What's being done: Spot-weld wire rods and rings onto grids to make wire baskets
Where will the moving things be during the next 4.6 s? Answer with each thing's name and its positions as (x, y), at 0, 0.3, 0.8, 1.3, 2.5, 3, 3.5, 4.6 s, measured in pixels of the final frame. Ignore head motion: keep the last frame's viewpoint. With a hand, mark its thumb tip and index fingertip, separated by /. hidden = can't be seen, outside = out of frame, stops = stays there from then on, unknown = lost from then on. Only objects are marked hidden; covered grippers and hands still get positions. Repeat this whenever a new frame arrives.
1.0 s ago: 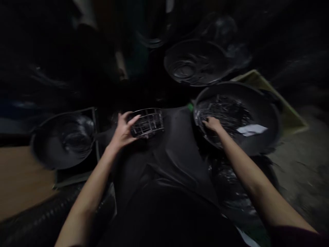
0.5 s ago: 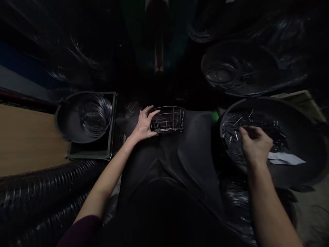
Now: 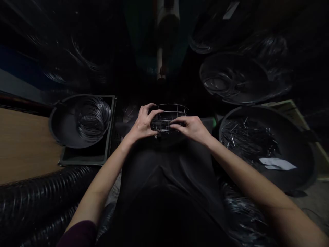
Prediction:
wire basket: (169, 119) (166, 110) (165, 95) (163, 90) (161, 86) (160, 81) (158, 100) (162, 90)
short wire rods: (169, 125) (162, 116) hidden hidden hidden hidden hidden hidden
left hand: (160, 130)/(162, 111) (155, 123)/(157, 101) (154, 111)/(156, 86) (154, 102)/(155, 80) (153, 86)/(153, 64) (145, 95)/(131, 73) (153, 111)/(151, 89) (158, 98)/(156, 78)
right hand: (171, 127)/(170, 125) (167, 122)/(161, 117) (168, 106)/(160, 102) (167, 98)/(160, 93) (170, 76)/(174, 78) (202, 100)/(191, 111) (157, 108)/(159, 108) (167, 95)/(161, 89)

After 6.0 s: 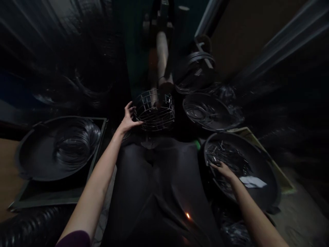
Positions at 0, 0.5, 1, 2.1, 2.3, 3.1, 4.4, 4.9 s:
wire basket: (154, 110) (151, 114) (150, 128) (158, 131) (158, 128) (157, 122) (147, 118) (157, 124)
short wire rods: hidden hidden (224, 147) (159, 134) (157, 132) hidden hidden hidden
left hand: (143, 123)/(131, 103) (140, 127)/(130, 105) (138, 142)/(128, 114) (151, 144)/(153, 126) (152, 140)/(151, 122) (152, 129)/(152, 111) (140, 126)/(125, 104) (153, 131)/(150, 117)
right hand: (210, 160)/(213, 162) (210, 159)/(209, 156) (223, 146)/(225, 145) (161, 141)/(157, 134) (164, 138)/(156, 132) (162, 126)/(157, 120) (165, 143)/(161, 132) (156, 131)/(154, 123)

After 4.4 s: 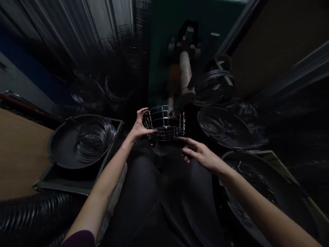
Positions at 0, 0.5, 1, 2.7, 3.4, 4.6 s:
wire basket: (164, 123) (173, 130) (175, 129) (168, 119) (169, 114) (173, 135)
short wire rods: hidden hidden hidden hidden (244, 161) (172, 139)
left hand: (157, 130)/(146, 109) (168, 137)/(167, 123) (170, 134)/(170, 121) (159, 127)/(150, 107) (156, 129)/(150, 104) (167, 143)/(169, 128)
right hand: (181, 148)/(176, 138) (172, 137)/(170, 129) (178, 135)/(173, 130) (226, 174)/(228, 176) (238, 161)/(235, 160) (176, 144)/(171, 139)

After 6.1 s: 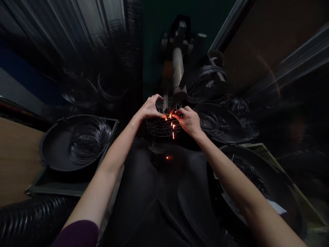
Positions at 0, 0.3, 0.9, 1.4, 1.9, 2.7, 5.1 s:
wire basket: (164, 118) (164, 118) (156, 131) (166, 130) (167, 126) (165, 123) outside
left hand: (164, 116)/(163, 101) (157, 124)/(150, 99) (151, 138)/(151, 119) (160, 137)/(162, 121) (163, 132)/(165, 117) (163, 123)/(163, 108) outside
right hand: (173, 114)/(174, 114) (202, 115)/(192, 121) (167, 143)/(165, 139) (169, 137)/(165, 128) (172, 131)/(168, 125) (175, 120)/(175, 119) unknown

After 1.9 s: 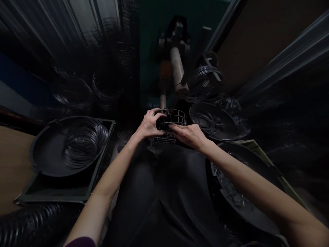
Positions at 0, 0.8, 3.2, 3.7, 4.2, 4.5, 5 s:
wire basket: (168, 126) (166, 124) outside outside hidden hidden hidden
left hand: (163, 132)/(166, 117) (164, 123)/(163, 109) outside outside/(96, 245) (112, 177)/(114, 166) (152, 160)/(151, 154) (154, 156)/(154, 161)
right hand: (173, 132)/(168, 126) (175, 120)/(176, 120) unknown

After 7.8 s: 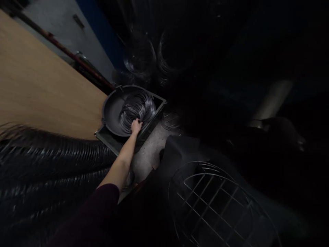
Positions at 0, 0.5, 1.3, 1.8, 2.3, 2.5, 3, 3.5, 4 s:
round wire grid: (216, 204) (216, 204) (217, 217) (205, 196) (212, 192) (214, 198) (210, 196) (212, 198) (211, 194)
wire ring: (135, 118) (147, 133) (198, 195) (213, 218) (216, 207) (213, 214) (212, 218) (218, 226) (215, 216)

